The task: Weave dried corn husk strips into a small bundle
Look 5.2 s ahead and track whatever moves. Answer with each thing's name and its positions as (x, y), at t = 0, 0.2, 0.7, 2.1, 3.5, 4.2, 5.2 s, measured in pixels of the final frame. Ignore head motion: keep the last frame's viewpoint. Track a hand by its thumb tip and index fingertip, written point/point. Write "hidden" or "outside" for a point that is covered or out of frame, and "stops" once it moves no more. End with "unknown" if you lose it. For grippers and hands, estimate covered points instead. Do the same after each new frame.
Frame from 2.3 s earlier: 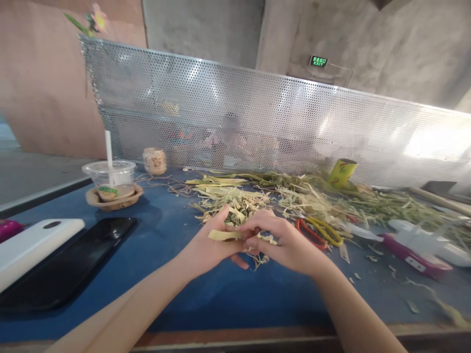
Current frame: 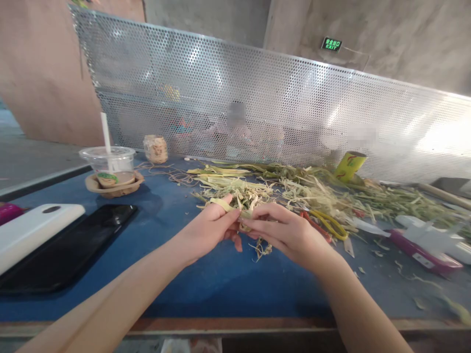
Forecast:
left hand: (243, 211)/(229, 195) (243, 212)/(229, 196) (242, 210)/(231, 196) (250, 218)/(232, 188) (242, 222)/(234, 172) (252, 230)/(231, 175) unknown
right hand: (255, 230)/(244, 228) (255, 230)/(242, 229) (251, 227)/(242, 219) (260, 225)/(250, 222) (256, 225)/(256, 216) (262, 228)/(263, 227) (253, 233)/(263, 211)

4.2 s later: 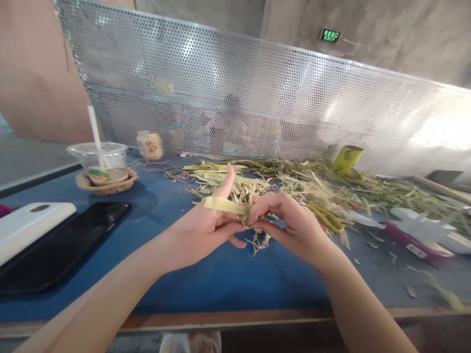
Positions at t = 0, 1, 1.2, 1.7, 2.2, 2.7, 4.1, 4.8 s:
small woven corn husk bundle: (247, 212) (244, 205) (243, 203) (251, 216) (254, 205) (249, 210) (255, 197) (246, 201)
right hand: (258, 222)/(258, 221) (248, 227)/(258, 205) (254, 214)/(266, 200) (237, 221)/(256, 230) (243, 210)/(248, 218) (236, 216)/(249, 222) (250, 200)/(252, 207) (252, 202)/(252, 222)

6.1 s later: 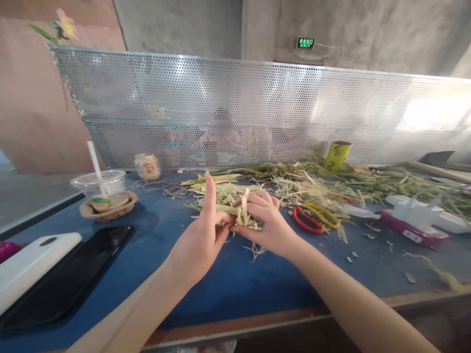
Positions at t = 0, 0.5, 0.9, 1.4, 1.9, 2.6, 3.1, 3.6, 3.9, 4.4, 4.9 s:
small woven corn husk bundle: (242, 215) (245, 212) (243, 211) (241, 212) (244, 214) (242, 209) (236, 209) (237, 205) (236, 207) (233, 222) (232, 225)
left hand: (230, 227)/(209, 176) (241, 225)/(201, 181) (236, 222)/(200, 180) (231, 224)/(204, 174) (230, 223)/(203, 174) (229, 220)/(201, 174) (233, 220)/(202, 174) (232, 217)/(190, 171) (232, 219)/(192, 173) (228, 211)/(200, 182) (232, 212)/(201, 184)
right hand: (231, 228)/(235, 219) (236, 218)/(237, 219) (241, 214)/(236, 215) (241, 216)/(232, 214) (238, 227)/(236, 218) (244, 211)/(234, 212) (244, 214)/(239, 224) (250, 207)/(243, 211) (248, 214)/(245, 223) (247, 223)/(248, 233) (233, 224)/(243, 229)

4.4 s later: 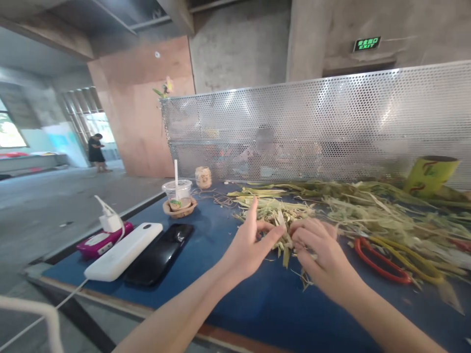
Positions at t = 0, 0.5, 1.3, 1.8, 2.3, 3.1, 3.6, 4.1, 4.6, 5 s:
small woven corn husk bundle: (285, 238) (284, 241) (282, 237) (289, 236) (290, 232) (298, 235) (291, 233) (285, 228) (285, 229) (284, 236)
left hand: (282, 226)/(253, 194) (286, 228)/(253, 196) (279, 218)/(243, 186) (288, 239)/(259, 190) (285, 232)/(239, 179) (299, 243)/(260, 195) (296, 245)/(251, 198) (288, 234)/(234, 192) (288, 230)/(246, 193) (291, 240)/(251, 192)
right hand: (300, 242)/(301, 254) (285, 241)/(295, 248) (286, 237)/(300, 256) (288, 237)/(303, 248) (289, 232)/(294, 247) (295, 225)/(294, 232) (298, 227)/(282, 228) (297, 232)/(288, 219) (294, 236)/(292, 240) (292, 247)/(300, 265)

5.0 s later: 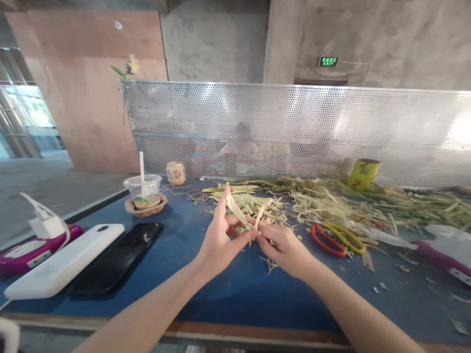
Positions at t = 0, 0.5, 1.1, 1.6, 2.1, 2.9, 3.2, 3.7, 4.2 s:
small woven corn husk bundle: (252, 227) (248, 223) (261, 231) (253, 227) (251, 225) (258, 233) (261, 226) (262, 226) (257, 220)
left hand: (257, 230)/(223, 188) (254, 223)/(213, 188) (265, 237)/(235, 195) (254, 217)/(218, 193) (249, 219)/(221, 186) (262, 239)/(247, 206) (262, 237)/(235, 202) (262, 238)/(238, 204) (263, 236)/(245, 205)
right hand: (259, 237)/(265, 252) (263, 235)/(279, 249) (264, 220)/(277, 243) (251, 230)/(254, 223) (249, 234)/(255, 244) (248, 238)/(255, 233) (256, 221)/(261, 224) (261, 215)/(260, 225) (261, 214)/(261, 216)

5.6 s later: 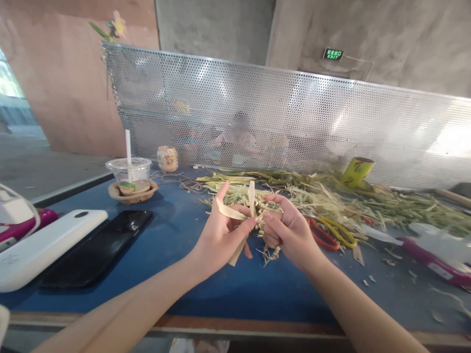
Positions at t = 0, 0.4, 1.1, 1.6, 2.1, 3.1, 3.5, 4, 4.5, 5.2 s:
small woven corn husk bundle: (252, 220) (256, 223) (247, 214) (250, 214) (250, 204) (251, 212) (255, 217) (269, 204) (249, 210) (248, 207)
left hand: (257, 217)/(223, 182) (263, 221)/(229, 191) (254, 209)/(252, 194) (245, 206)/(217, 178) (252, 220)/(235, 180) (245, 218)/(262, 202) (249, 226)/(268, 207) (247, 226)/(250, 185) (246, 204)/(207, 179) (247, 210)/(212, 178)
right hand: (265, 211)/(265, 204) (261, 215)/(264, 222) (265, 201)/(256, 203) (261, 216)/(262, 216) (263, 221)/(262, 222) (252, 227)/(250, 219) (265, 216)/(255, 216) (263, 215)/(257, 215) (251, 223)/(247, 222) (261, 207)/(250, 208)

